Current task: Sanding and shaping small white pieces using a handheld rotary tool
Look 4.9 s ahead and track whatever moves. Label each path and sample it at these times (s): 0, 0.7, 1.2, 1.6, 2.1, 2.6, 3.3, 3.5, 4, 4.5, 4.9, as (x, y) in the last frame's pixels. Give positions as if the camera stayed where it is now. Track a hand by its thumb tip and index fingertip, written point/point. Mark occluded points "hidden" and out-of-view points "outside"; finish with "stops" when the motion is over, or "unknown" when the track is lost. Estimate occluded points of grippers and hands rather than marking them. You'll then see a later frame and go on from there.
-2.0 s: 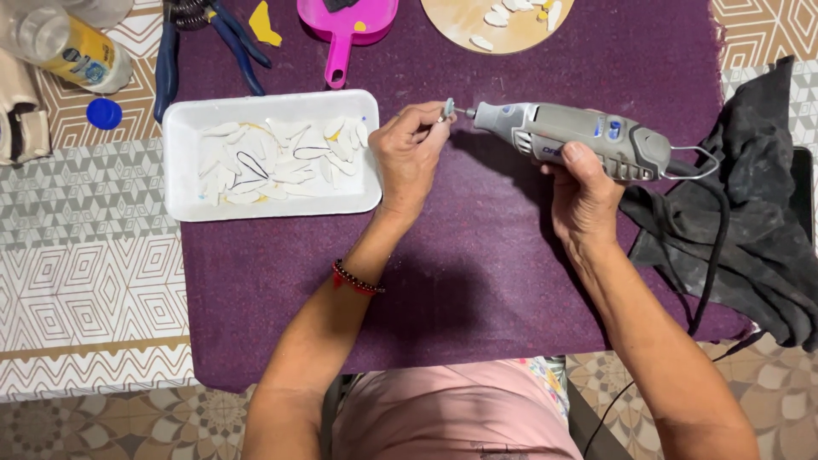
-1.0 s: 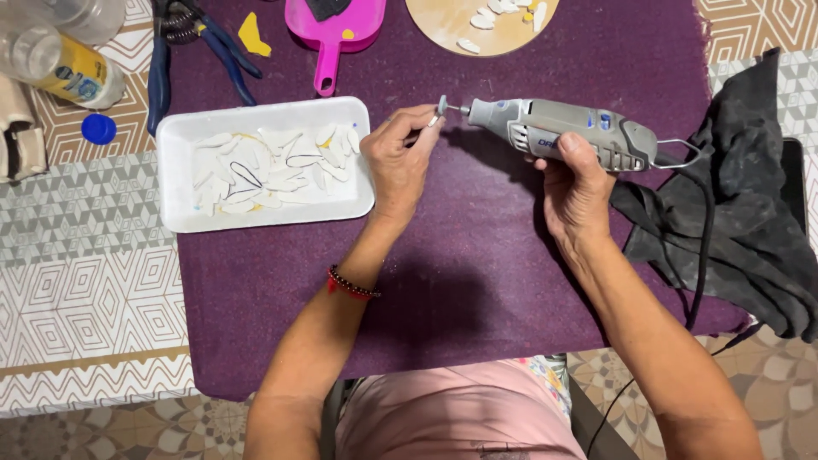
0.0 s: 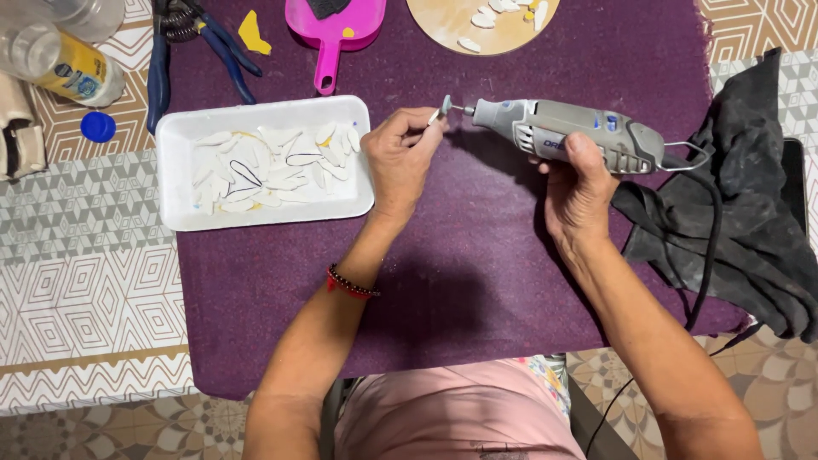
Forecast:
left hand: (439, 119)/(440, 122) (443, 123)/(451, 128) (443, 124)/(450, 129) (443, 125)/(451, 130) (443, 126)/(451, 130) (444, 127)/(453, 132) (440, 126)/(449, 132) (438, 125)/(448, 131) (434, 121)/(442, 128) stops
right hand: (567, 139)/(577, 129) (582, 120)/(578, 121) (576, 121)/(577, 124) (572, 122)/(574, 124) stops

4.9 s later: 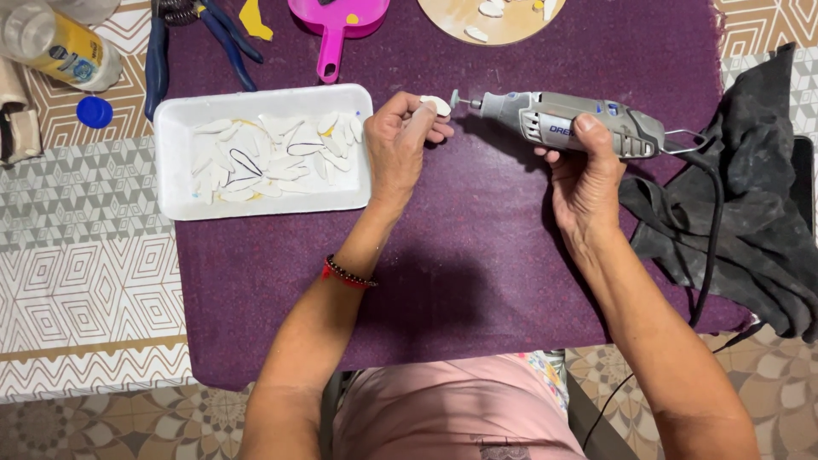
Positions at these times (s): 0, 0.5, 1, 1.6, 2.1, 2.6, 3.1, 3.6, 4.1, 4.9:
small white petal-shaped piece: (436, 105) (434, 101) (450, 105) (446, 105) (447, 106) (447, 107) (449, 109) stops
left hand: (433, 108)/(443, 115) (430, 104)/(441, 109) (453, 116)/(447, 106) (445, 117)/(442, 109) (447, 118)/(443, 110) (446, 120)/(444, 114) (446, 122)/(445, 113) (448, 123)/(447, 115) stops
right hand: (576, 115)/(576, 116) (589, 113)/(584, 115) (576, 125)/(588, 120) (559, 127)/(586, 114) stops

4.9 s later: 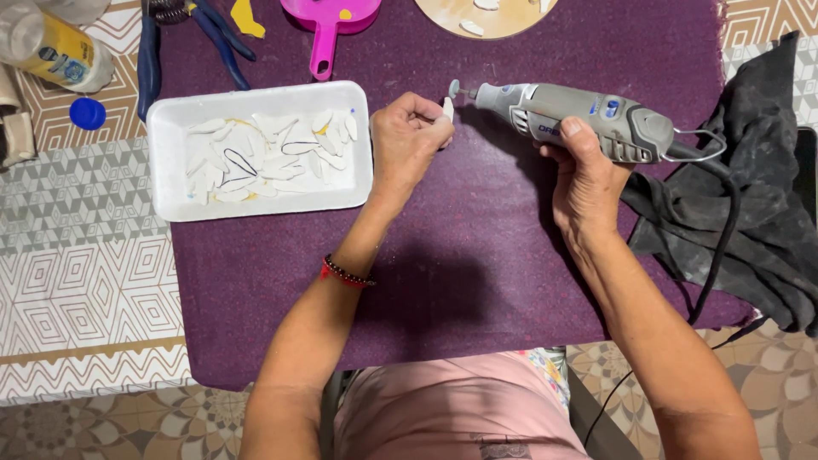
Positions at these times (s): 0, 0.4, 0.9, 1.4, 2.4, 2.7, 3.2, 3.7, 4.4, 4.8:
right hand: (562, 121)/(589, 108) (562, 120)/(588, 107) (562, 119)/(587, 107) (562, 118)/(586, 107) (577, 113)/(592, 107) (564, 115)/(586, 106) stops

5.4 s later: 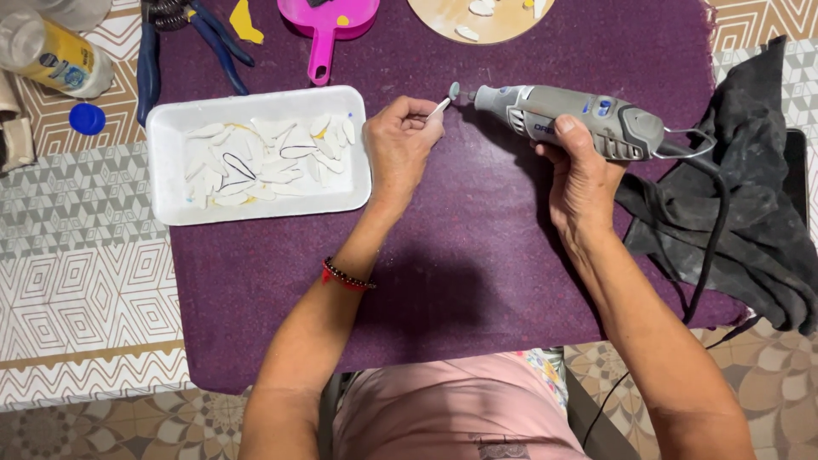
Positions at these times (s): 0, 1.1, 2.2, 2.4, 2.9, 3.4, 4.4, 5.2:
left hand: (437, 120)/(434, 108) (431, 104)/(423, 103) (440, 133)/(429, 110) (440, 133)/(431, 112) (442, 134)/(433, 114) (440, 133)/(432, 115) (436, 127)/(426, 110) (435, 126)/(426, 111)
right hand: (555, 120)/(580, 110) (584, 111)/(589, 108) (560, 131)/(589, 100) (560, 131)/(587, 99) (554, 127)/(575, 114) stops

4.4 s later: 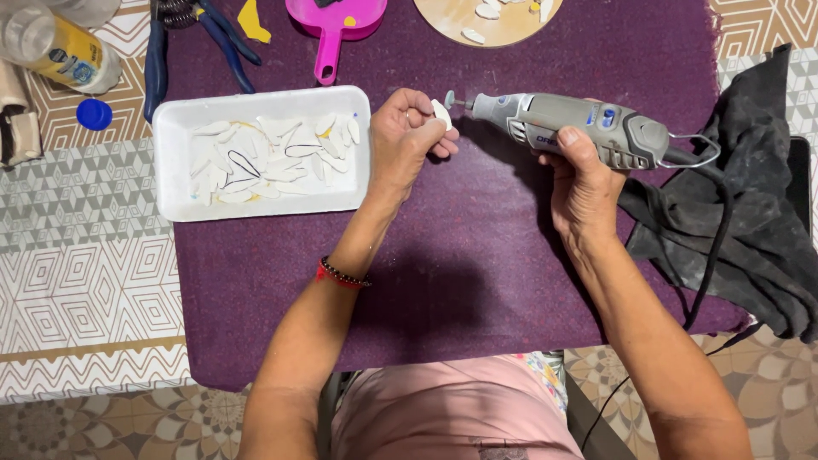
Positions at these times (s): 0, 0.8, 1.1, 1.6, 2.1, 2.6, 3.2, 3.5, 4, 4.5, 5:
gray Dremel rotary tool: (570, 128) (569, 128) (569, 128) (569, 128) (570, 127) (571, 129) (596, 121) (599, 117) (582, 122) stops
small white petal-shaped piece: (442, 114) (441, 114) (443, 116) (447, 120) (443, 117) (442, 116) (437, 102) (445, 109) (451, 102) stops
left hand: (442, 127)/(432, 110) (440, 127)/(431, 111) (442, 129)/(433, 112) (446, 134)/(439, 117) (443, 129)/(431, 116) (441, 127)/(428, 116) (438, 114)/(426, 62) (435, 104)/(439, 90) stops
right hand: (558, 129)/(580, 118) (558, 132)/(576, 121) (559, 129)/(579, 118) (558, 131)/(573, 121) (560, 130)/(576, 120) (561, 129)/(575, 122) (603, 119)/(602, 119) (606, 114)/(607, 112) (584, 111)/(584, 114) (578, 110)/(585, 112) (577, 111)/(585, 114)

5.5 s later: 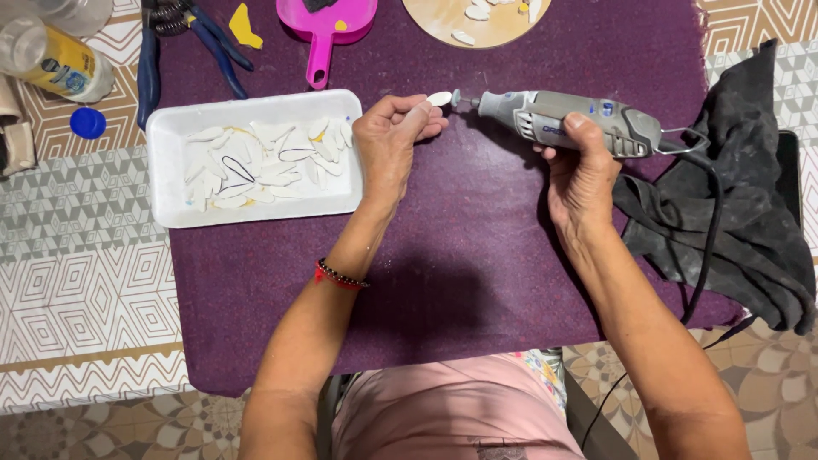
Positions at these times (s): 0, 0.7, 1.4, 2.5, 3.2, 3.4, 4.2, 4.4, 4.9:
gray Dremel rotary tool: (569, 123) (579, 113) (577, 118) (576, 118) (576, 115) (580, 104) (595, 90) (617, 87) (633, 77)
small white petal-shaped piece: (438, 98) (429, 88) (431, 100) (444, 105) (364, 115) (334, 138) (437, 20) (454, 29) (456, 39)
left hand: (430, 105)/(427, 97) (423, 105)/(423, 84) (427, 120)/(428, 88) (439, 119)/(433, 108) (353, 117)/(347, 113) (324, 140)/(324, 154) (442, 19)/(431, 17) (459, 45)/(445, 32) (462, 56)/(452, 33)
right hand: (568, 113)/(576, 113) (590, 101)/(589, 104) (587, 105)/(585, 107) (584, 106)/(583, 108) (581, 105)/(583, 113) (568, 105)/(583, 109) (609, 84)/(606, 85) (629, 77)/(626, 87) (648, 71)/(642, 78)

